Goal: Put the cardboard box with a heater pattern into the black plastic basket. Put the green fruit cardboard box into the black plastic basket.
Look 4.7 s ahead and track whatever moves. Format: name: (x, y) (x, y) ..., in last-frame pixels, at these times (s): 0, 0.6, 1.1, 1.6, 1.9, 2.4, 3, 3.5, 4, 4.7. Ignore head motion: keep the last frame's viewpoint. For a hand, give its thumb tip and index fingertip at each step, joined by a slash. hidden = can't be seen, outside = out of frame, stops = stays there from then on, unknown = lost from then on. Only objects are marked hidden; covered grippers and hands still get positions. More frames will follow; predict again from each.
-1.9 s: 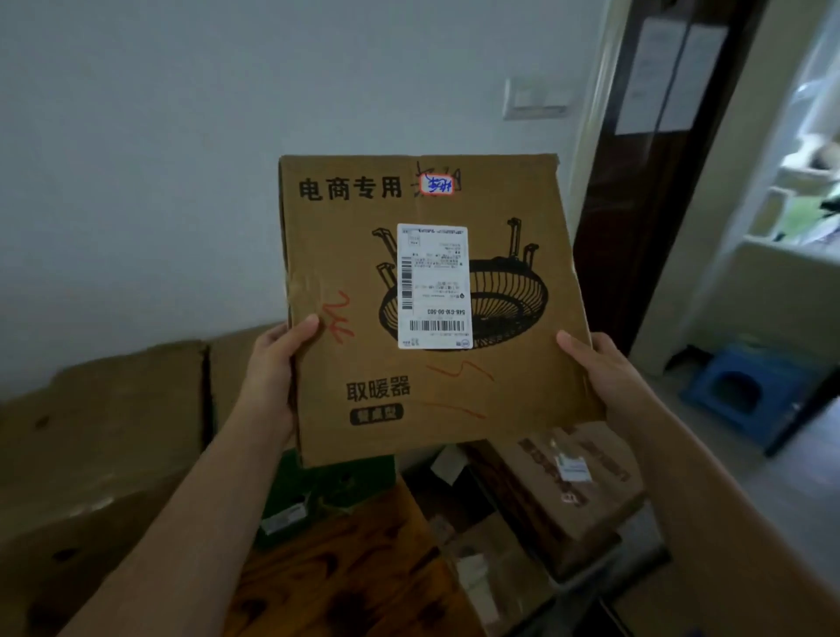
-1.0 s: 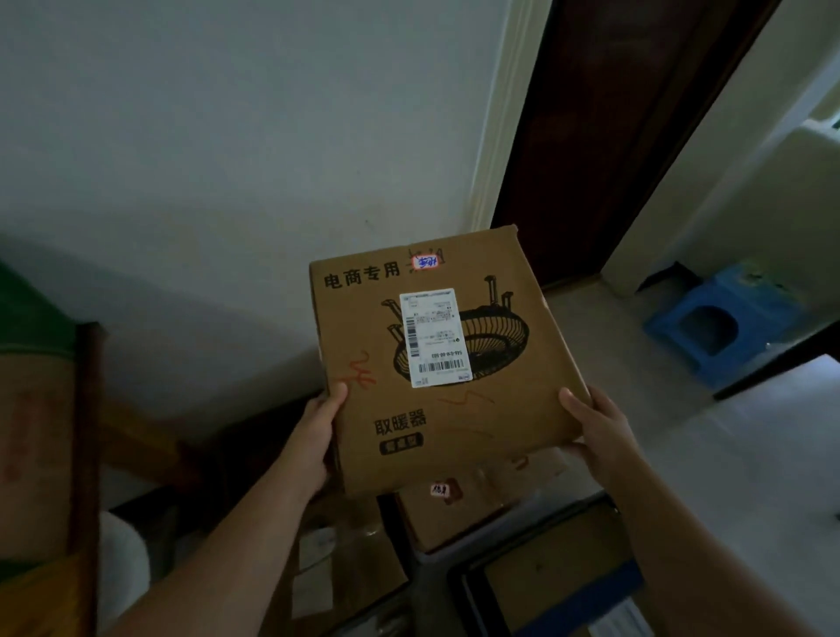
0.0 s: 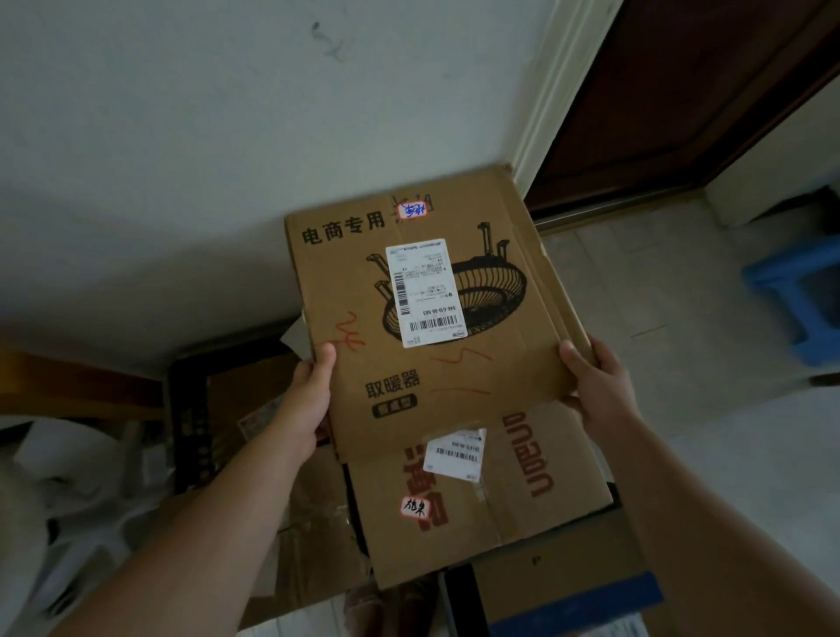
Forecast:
left hand: (324, 339)/(330, 355) (277, 321)/(252, 339) unknown
right hand: (561, 343)/(569, 331) (577, 377)/(599, 368) unknown

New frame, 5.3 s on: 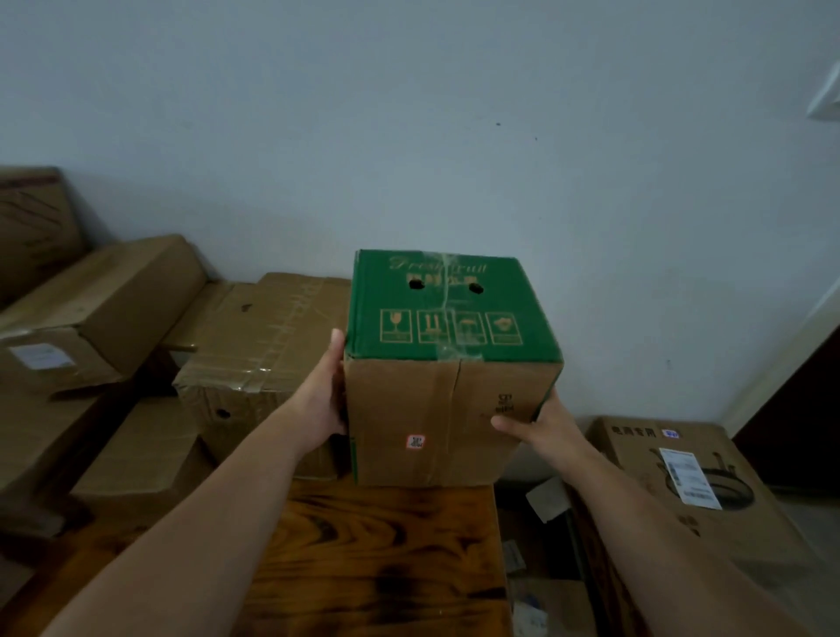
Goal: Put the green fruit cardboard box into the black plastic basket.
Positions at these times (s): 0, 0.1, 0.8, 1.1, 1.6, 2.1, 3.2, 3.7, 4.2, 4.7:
green fruit cardboard box: (446, 368) (443, 379) (448, 359) (447, 368) (446, 431) (444, 444) (489, 391) (618, 403) (617, 455) (569, 457)
left hand: (336, 327)/(382, 353) (339, 338)/(379, 366) (381, 321)/(388, 333) (368, 394)/(368, 364) (369, 370)/(381, 396) (386, 426)/(376, 445) (405, 414)/(410, 379) (555, 408)/(527, 395) (579, 442)/(569, 453) (524, 453)/(519, 463)
right hand: (486, 424)/(515, 373) (482, 432)/(511, 382) (530, 340)/(512, 344) (525, 414)/(523, 379) (538, 375)/(512, 404) (512, 442)/(499, 456) (554, 441)/(565, 409) (706, 427)/(681, 420) (685, 466)/(669, 438) (614, 426)/(607, 421)

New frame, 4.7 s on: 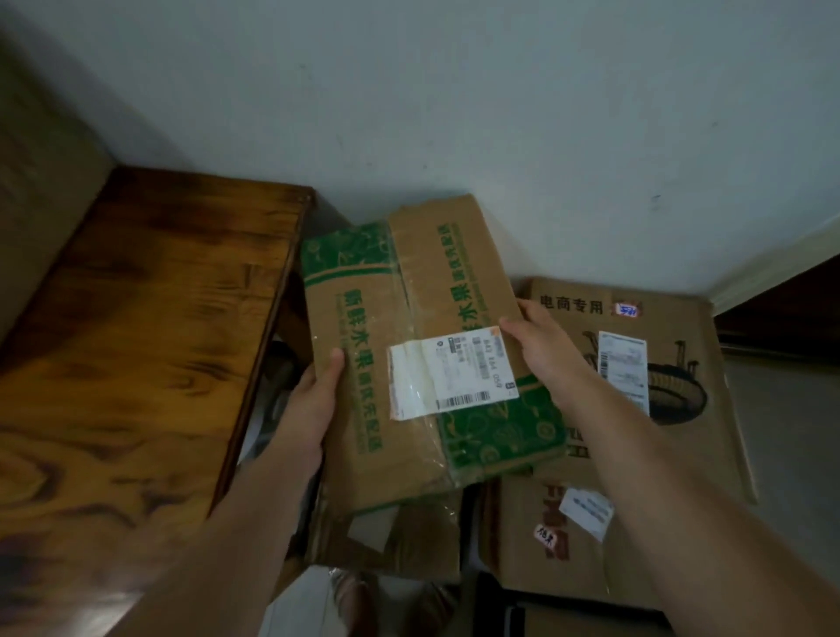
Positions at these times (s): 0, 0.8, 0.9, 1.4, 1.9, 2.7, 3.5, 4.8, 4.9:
green fruit cardboard box: (420, 352) (393, 388) (393, 384) (387, 366) (387, 368) (395, 390) (400, 377) stops
left hand: (339, 345)/(347, 353) (339, 397)/(329, 393) (346, 407)/(339, 404) (372, 404)/(376, 391) (384, 410)/(384, 403) (392, 429)/(399, 432) (392, 388)/(369, 360) (348, 370)/(318, 382) (352, 368)/(321, 380)
right hand: (501, 312)/(499, 300) (441, 350)/(441, 343) (436, 343)/(433, 337) (403, 305)/(403, 291) (408, 323)/(407, 304) (407, 339)/(405, 322) (424, 390)/(439, 364) (442, 377)/(468, 370) (437, 381)/(464, 370)

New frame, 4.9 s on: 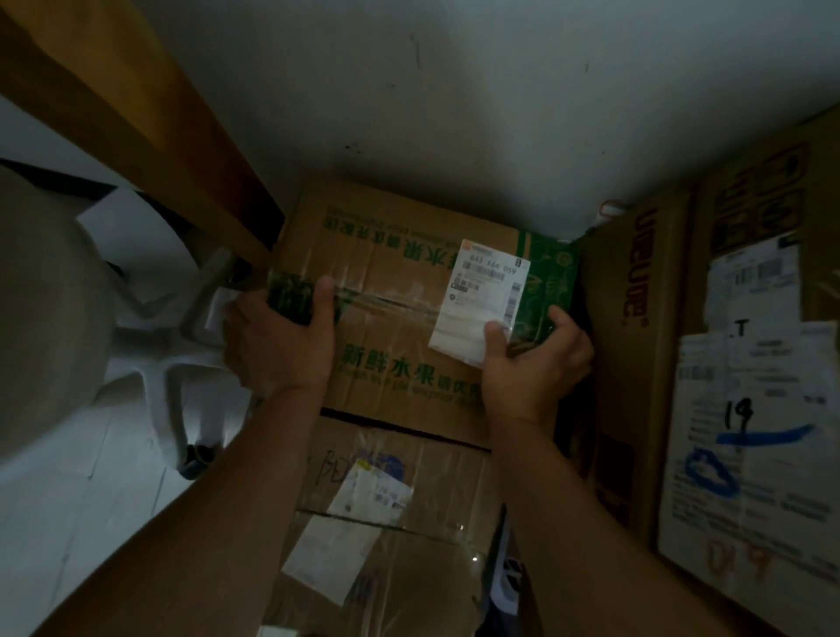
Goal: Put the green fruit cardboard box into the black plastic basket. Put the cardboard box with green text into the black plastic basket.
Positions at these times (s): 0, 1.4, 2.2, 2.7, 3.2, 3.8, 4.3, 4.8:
green fruit cardboard box: (417, 313) (421, 334) (433, 445) (433, 445) hidden hidden hidden hidden
left hand: (321, 280)/(259, 295) (370, 367)/(322, 306) unknown
right hand: (489, 325)/(545, 310) (461, 419)/(493, 351) unknown

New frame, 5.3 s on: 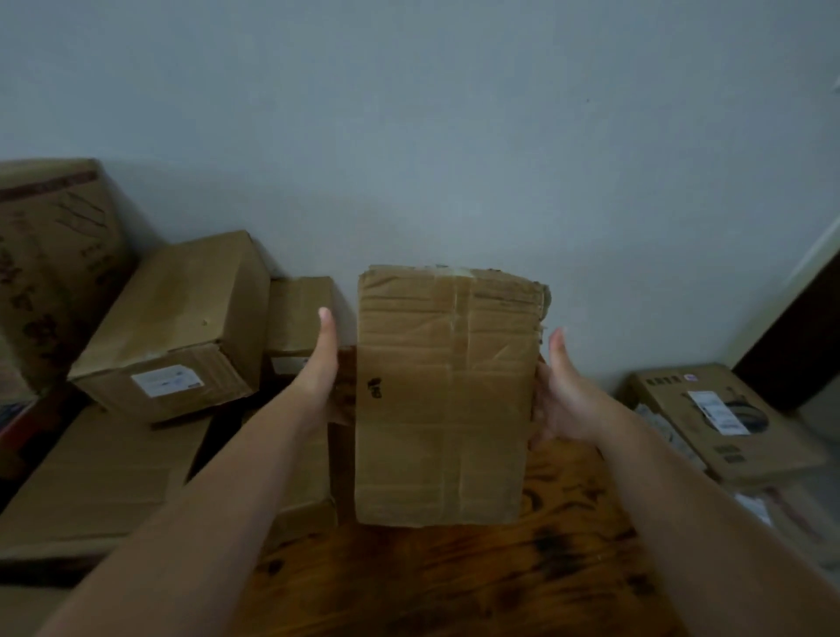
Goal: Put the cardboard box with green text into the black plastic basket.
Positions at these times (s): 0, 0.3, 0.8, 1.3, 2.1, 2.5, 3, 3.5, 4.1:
brown cardboard box with green text: (446, 394) (447, 393) (447, 358) (437, 349) (446, 404) (438, 420) (437, 416) (445, 408) (465, 396)
left hand: (328, 304)/(366, 360) (352, 277)/(384, 336) (374, 351)/(399, 355) (400, 282)/(387, 310) (341, 324)/(387, 365) (385, 404)/(381, 424) (384, 424)/(351, 456) (355, 392)/(326, 412) (395, 381)/(350, 369)
right hand: (560, 325)/(511, 359) (528, 292)/(486, 339) (524, 369)/(499, 366) (487, 292)/(480, 318) (562, 329)/(512, 380) (515, 403)/(501, 417) (492, 323)/(511, 315) (520, 311)/(529, 334) (526, 362)/(519, 347)

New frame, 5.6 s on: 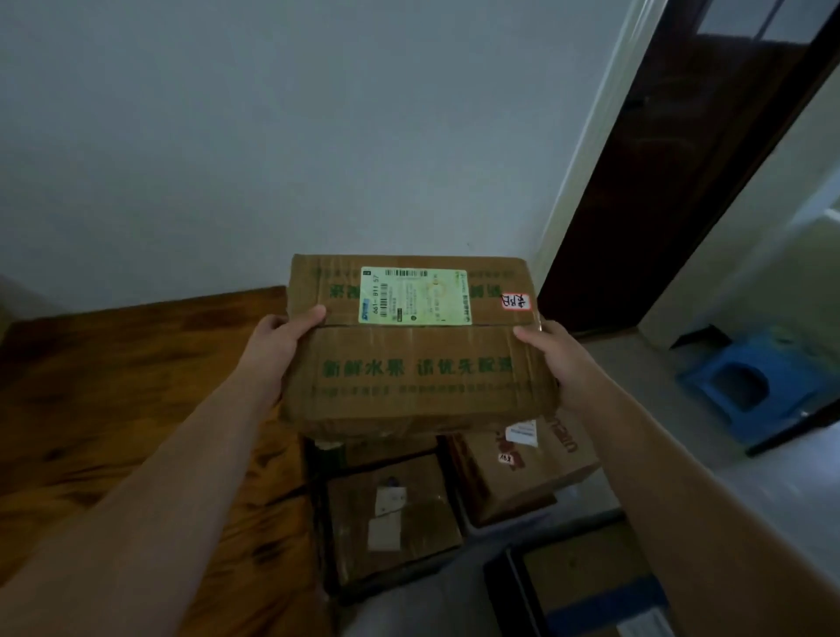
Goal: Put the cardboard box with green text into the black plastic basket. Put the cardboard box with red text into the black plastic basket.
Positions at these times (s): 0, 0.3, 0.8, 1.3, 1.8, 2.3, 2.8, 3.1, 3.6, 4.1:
brown cardboard box with green text: (417, 341) (408, 333) (382, 347) (367, 364) (370, 364) (377, 368) stops
left hand: (326, 304)/(304, 316) (327, 303)/(319, 324) (324, 343)/(307, 356) (316, 359)/(305, 375) (324, 366)/(309, 384) (342, 333)/(329, 346) (347, 302)/(318, 304) (319, 315)/(281, 312) outside unknown
right hand: (506, 327)/(508, 324) (480, 324)/(484, 321) (435, 334)/(434, 334) (412, 350)/(417, 347) (412, 354)/(418, 353) (414, 321)/(428, 323) (434, 306)/(440, 304) (425, 304)/(430, 299) (86, 342)/(123, 328) outside

